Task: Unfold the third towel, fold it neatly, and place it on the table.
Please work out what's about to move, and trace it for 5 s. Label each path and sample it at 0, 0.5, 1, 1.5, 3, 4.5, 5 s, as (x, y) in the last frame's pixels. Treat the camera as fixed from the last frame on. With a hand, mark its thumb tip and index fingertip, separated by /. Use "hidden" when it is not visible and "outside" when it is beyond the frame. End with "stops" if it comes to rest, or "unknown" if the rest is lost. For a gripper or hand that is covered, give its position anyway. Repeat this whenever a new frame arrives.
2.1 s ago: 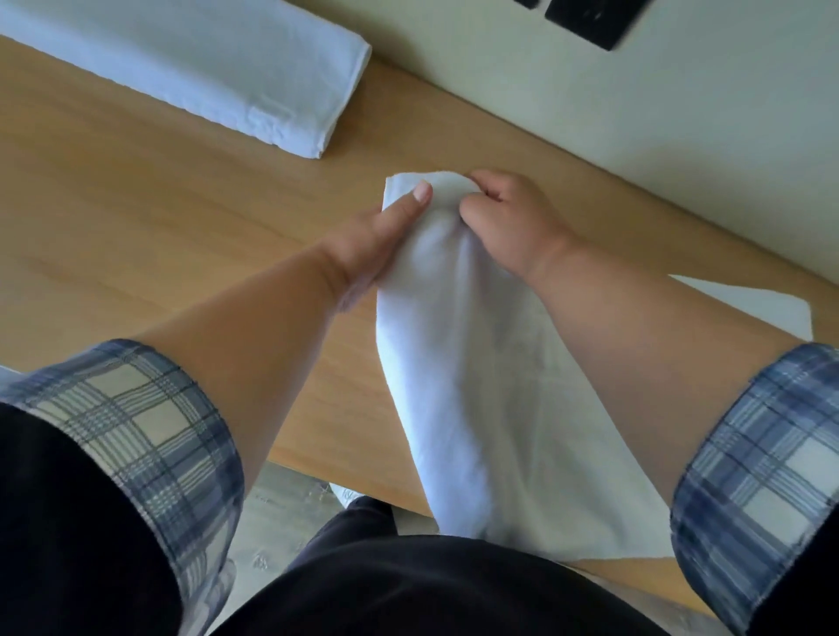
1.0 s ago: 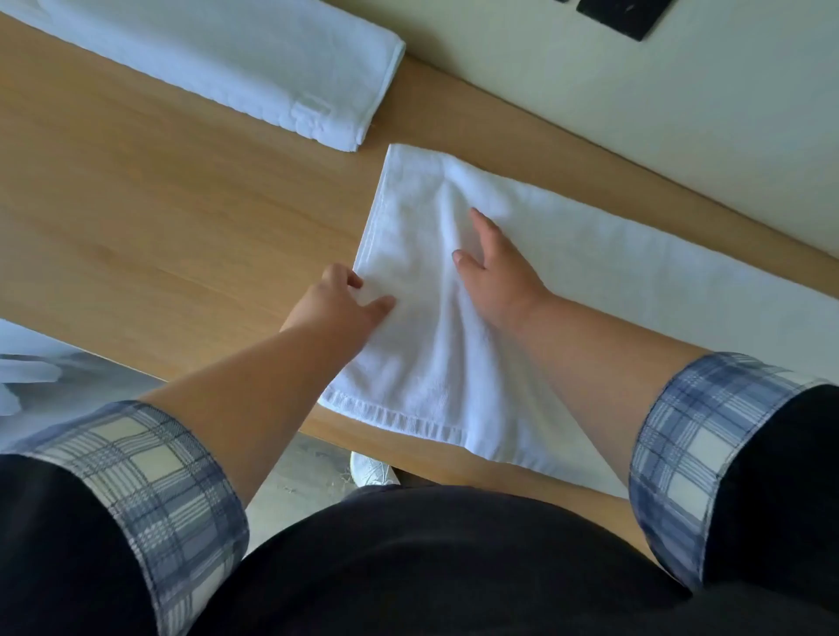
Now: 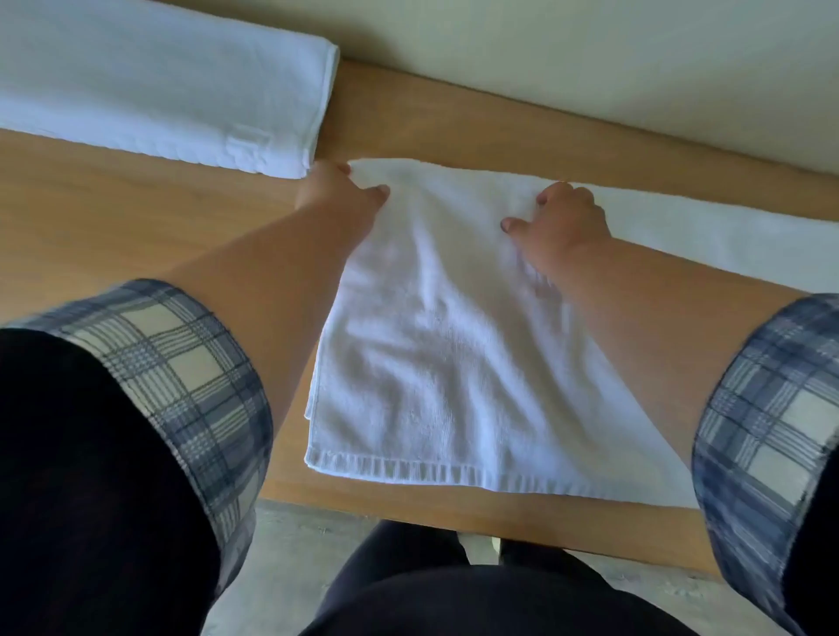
white hotel towel: (590, 354) (583, 325) (570, 334) (651, 334) (651, 334) (651, 334) (706, 355)
left hand: (387, 177)/(349, 167) (365, 155)/(360, 142) (381, 198)/(345, 185) (442, 242)/(437, 172) (458, 400)/(456, 338) outside unknown
right hand: (508, 216)/(541, 203) (524, 196)/(529, 204) (527, 230)/(530, 233) (586, 282)/(587, 250) (493, 448)/(509, 354) outside outside

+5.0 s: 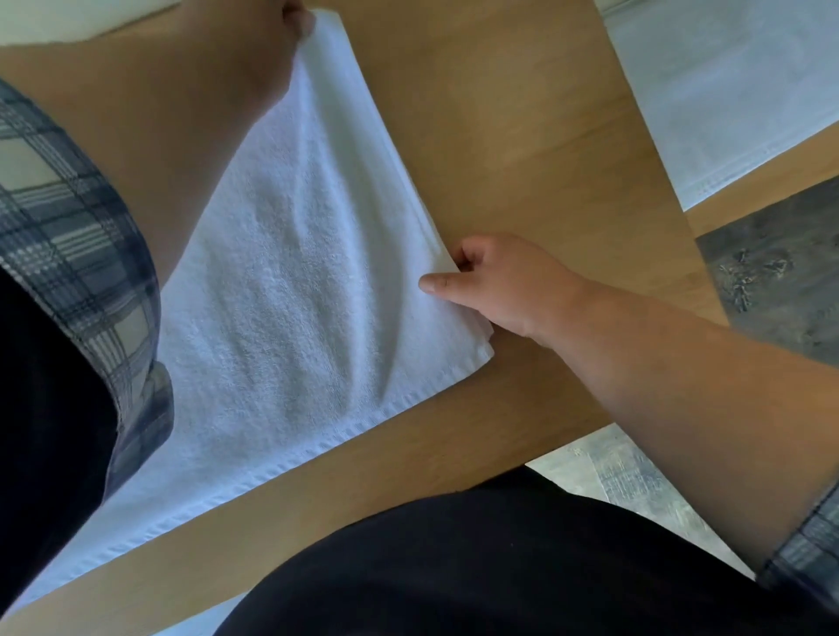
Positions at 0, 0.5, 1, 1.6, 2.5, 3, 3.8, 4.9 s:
white hotel towel: (216, 328) (228, 318) (251, 320) (251, 320) (33, 366) outside outside outside
right hand: (420, 277)/(433, 280) (437, 292)/(460, 286) (463, 286)/(469, 270) (375, 347)/(372, 274) (371, 213)/(377, 246) (270, 152)/(262, 22) outside outside

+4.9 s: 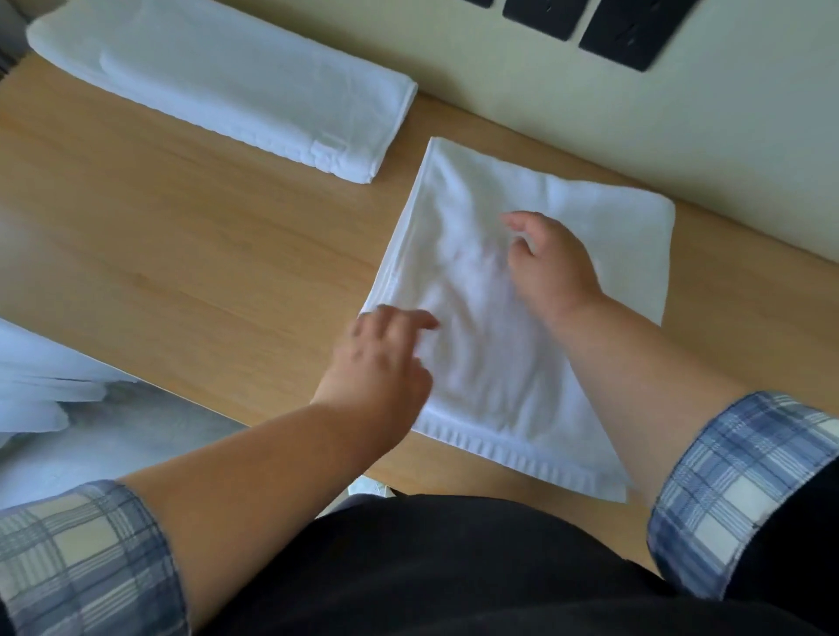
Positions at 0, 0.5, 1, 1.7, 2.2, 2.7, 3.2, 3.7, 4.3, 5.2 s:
white hotel towel: (511, 315) (547, 336) (559, 340) (563, 338) (550, 320) (524, 319) (524, 310) stops
left hand: (415, 359)/(432, 310) (506, 339)/(487, 280) (446, 340)/(431, 353) (425, 378)/(416, 407) (417, 351)/(410, 375) (389, 323)/(385, 339) (377, 330)/(358, 304) (509, 380)/(514, 315) (474, 190)/(460, 150) (496, 269)/(494, 218)
right hand: (518, 244)/(504, 218) (580, 350)/(593, 306) (664, 350)/(673, 359) (685, 396)/(688, 418) (595, 351)/(607, 301) (462, 189)/(435, 185) (464, 200)/(453, 161) (545, 359)/(567, 311) (544, 357)/(567, 307) (531, 268)/(533, 232)

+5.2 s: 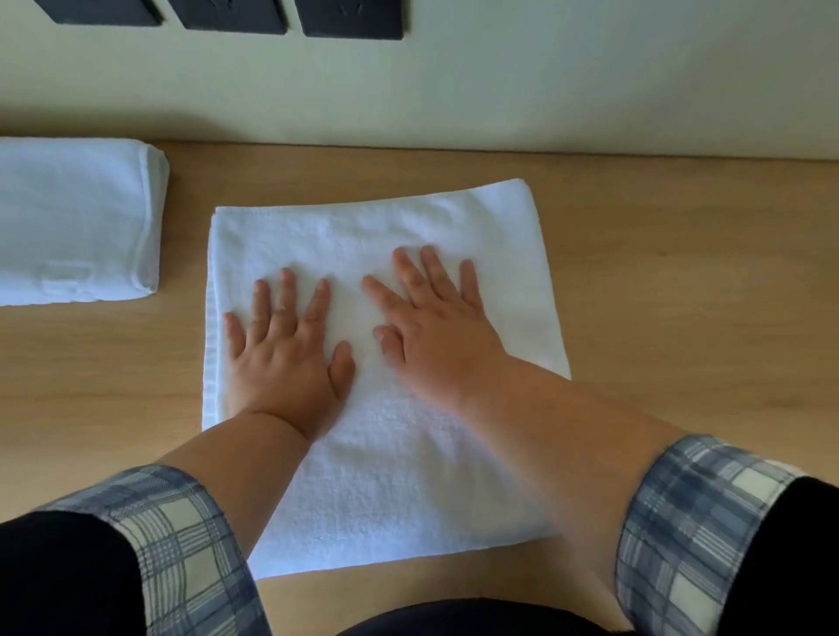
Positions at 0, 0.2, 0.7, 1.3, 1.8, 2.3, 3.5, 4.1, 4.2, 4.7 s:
white hotel towel: (387, 380) (387, 380) (387, 380) (387, 380) (389, 366) (399, 420) (421, 304) (413, 311) stops
left hand: (342, 341)/(316, 278) (343, 337)/(322, 275) (344, 336)/(321, 275) (352, 335)/(324, 273) (282, 521)/(286, 471) (233, 540)/(274, 478) (251, 204)/(224, 212) (441, 295)/(450, 239) (435, 290)/(441, 229) (429, 284)/(406, 214)
right hand: (380, 326)/(371, 275) (399, 256)/(414, 200) (472, 221)/(498, 175) (475, 416)/(490, 347) (517, 504)/(532, 423) (581, 577)/(576, 521) (592, 232)/(587, 247) (572, 234)/(578, 247) (576, 235)/(580, 253) (442, 291)/(463, 229)

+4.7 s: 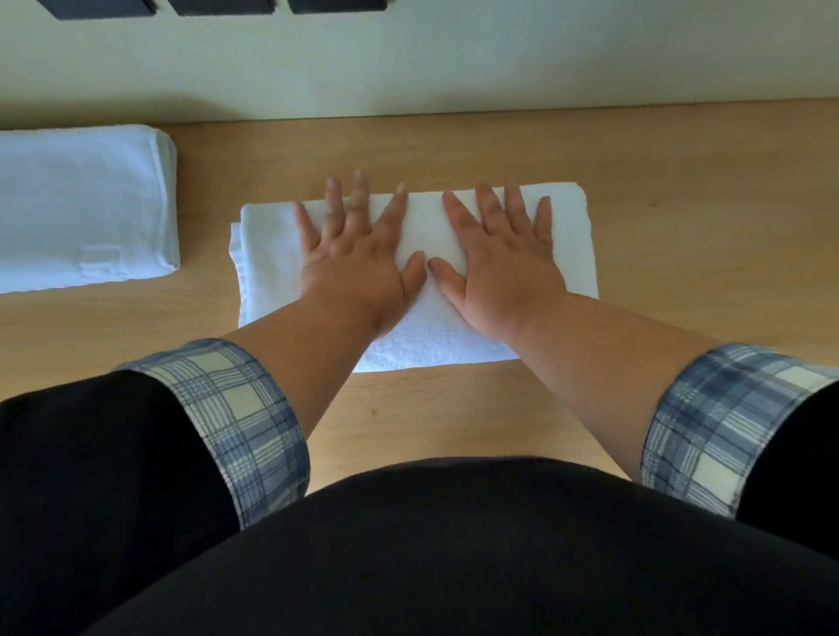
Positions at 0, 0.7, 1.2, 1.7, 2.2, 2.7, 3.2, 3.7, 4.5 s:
white hotel towel: (414, 278) (414, 278) (414, 278) (414, 278) (414, 278) (421, 282) (424, 288) (308, 285) outside
left hand: (423, 250)/(399, 184) (396, 250)/(371, 184) (392, 251)/(370, 184) (396, 249)/(373, 184) (381, 252)/(331, 199) (317, 295)/(276, 249) (314, 290)/(289, 255) (121, 292)/(96, 234) outside
right hand: (436, 256)/(454, 195) (426, 252)/(444, 192) (426, 251)/(444, 191) (427, 247)/(447, 187) (430, 253)/(448, 189) (534, 287)/(550, 229) (549, 274)/(555, 232) (464, 290)/(461, 245) outside

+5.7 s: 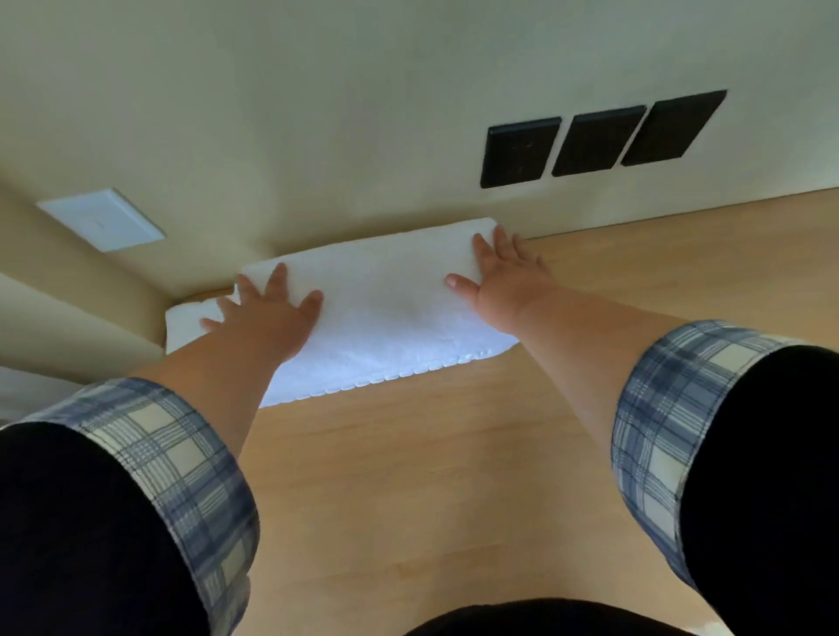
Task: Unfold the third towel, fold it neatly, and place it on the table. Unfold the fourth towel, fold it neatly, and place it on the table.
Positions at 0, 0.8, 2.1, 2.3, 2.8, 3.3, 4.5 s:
left hand: (315, 291)/(277, 268) outside outside outside outside outside outside
right hand: (449, 274)/(479, 233) outside outside outside outside outside outside

